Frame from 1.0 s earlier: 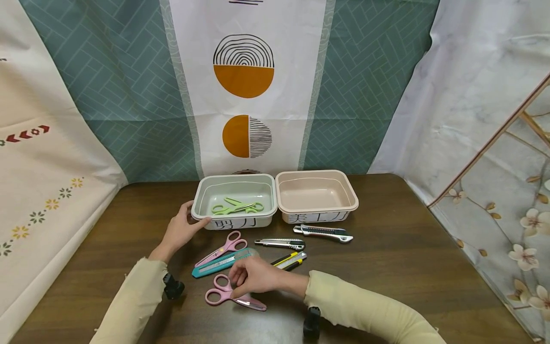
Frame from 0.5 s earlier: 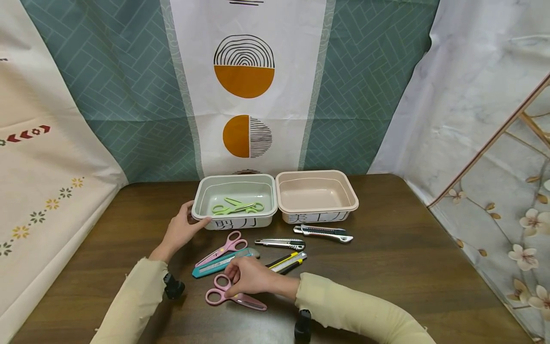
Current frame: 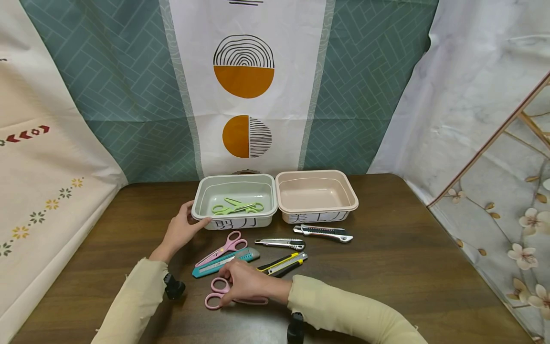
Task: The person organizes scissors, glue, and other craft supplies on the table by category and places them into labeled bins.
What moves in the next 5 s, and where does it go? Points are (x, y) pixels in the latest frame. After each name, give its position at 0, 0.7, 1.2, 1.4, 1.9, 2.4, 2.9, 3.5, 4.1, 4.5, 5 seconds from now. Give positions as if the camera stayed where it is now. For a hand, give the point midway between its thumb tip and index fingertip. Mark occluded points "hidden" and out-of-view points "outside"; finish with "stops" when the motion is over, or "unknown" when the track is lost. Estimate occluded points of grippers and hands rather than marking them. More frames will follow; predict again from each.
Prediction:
pink scissors: (232, 296) (226, 298) (222, 299) (221, 300) (220, 298) (221, 297) (221, 290) (228, 274) (237, 256) (244, 243) (243, 225)
right hand: (217, 293) (215, 299) (217, 300) (217, 302) (220, 303) (221, 299) (220, 292) (227, 276) (236, 258) (241, 244) (242, 227)

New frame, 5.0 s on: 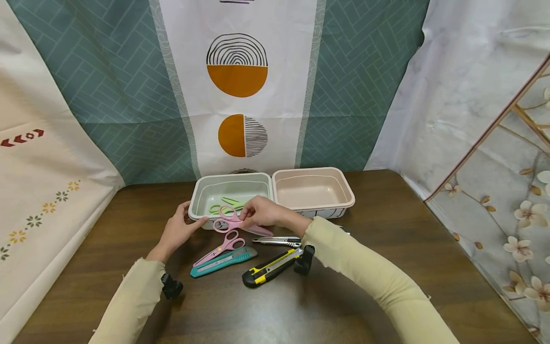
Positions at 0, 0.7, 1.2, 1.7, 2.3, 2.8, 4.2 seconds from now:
pink scissors: (240, 225) (245, 199) (244, 188) (244, 189) (244, 191) (241, 198) (236, 208)
right hand: (239, 226) (243, 202) (243, 190) (242, 190) (241, 192) (240, 199) (234, 201)

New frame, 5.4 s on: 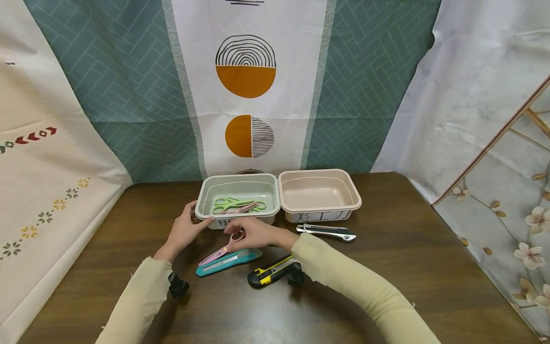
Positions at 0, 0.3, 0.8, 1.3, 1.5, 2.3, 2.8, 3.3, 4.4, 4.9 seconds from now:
pink scissors with yellow pivot: (226, 248) (226, 248) (227, 248) (227, 248) (228, 247) (227, 248) (228, 248) (230, 248) (237, 244) (240, 242)
right hand: (223, 243) (225, 247) (229, 244) (230, 241) (230, 240) (232, 246) (235, 245) (236, 249) (242, 244) (248, 245)

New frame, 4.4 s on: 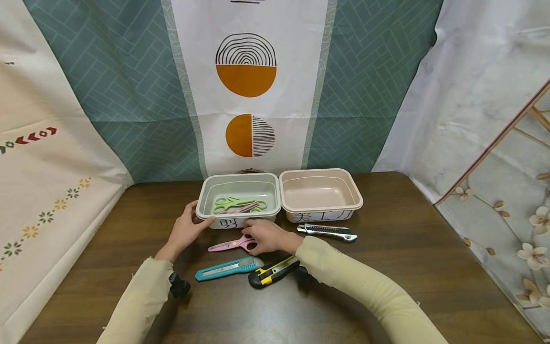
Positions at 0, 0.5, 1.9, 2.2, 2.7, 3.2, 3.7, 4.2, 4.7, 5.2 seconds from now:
pink scissors with yellow pivot: (237, 244) (241, 242) (248, 240) (251, 236) (254, 232) (250, 223) (248, 215) (251, 208) (252, 203) (253, 200)
right hand: (243, 244) (248, 245) (256, 244) (260, 240) (263, 236) (258, 228) (256, 219) (258, 212) (258, 205) (257, 202)

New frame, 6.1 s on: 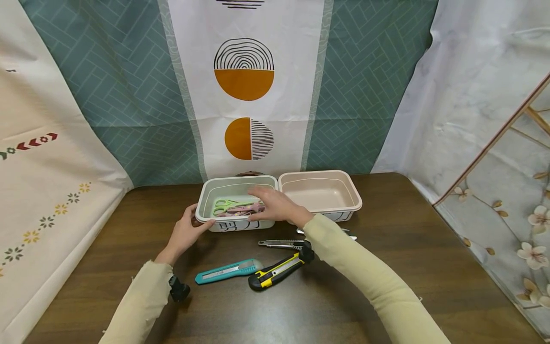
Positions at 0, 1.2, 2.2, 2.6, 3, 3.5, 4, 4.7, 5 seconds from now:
yellow and black utility knife: (278, 271) (278, 271) (278, 271) (279, 271) (279, 271) (278, 264) (283, 258) (293, 237) (299, 229)
right hand: (244, 205) (256, 229) (279, 272) (278, 274) (277, 273) (278, 267) (284, 260) (294, 238) (299, 232)

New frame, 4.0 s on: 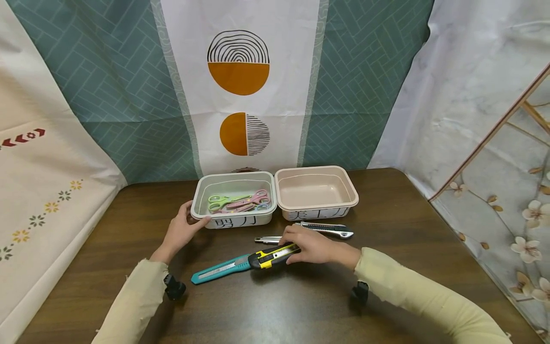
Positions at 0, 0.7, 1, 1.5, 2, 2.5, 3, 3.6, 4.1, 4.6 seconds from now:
yellow and black utility knife: (279, 254) (289, 233) (295, 226) (302, 208) (304, 199) (309, 191) (309, 191) (311, 190) (311, 194) (311, 197)
right hand: (280, 256) (290, 235) (296, 228) (304, 210) (307, 200) (312, 193) (311, 191) (314, 191) (312, 195) (313, 197)

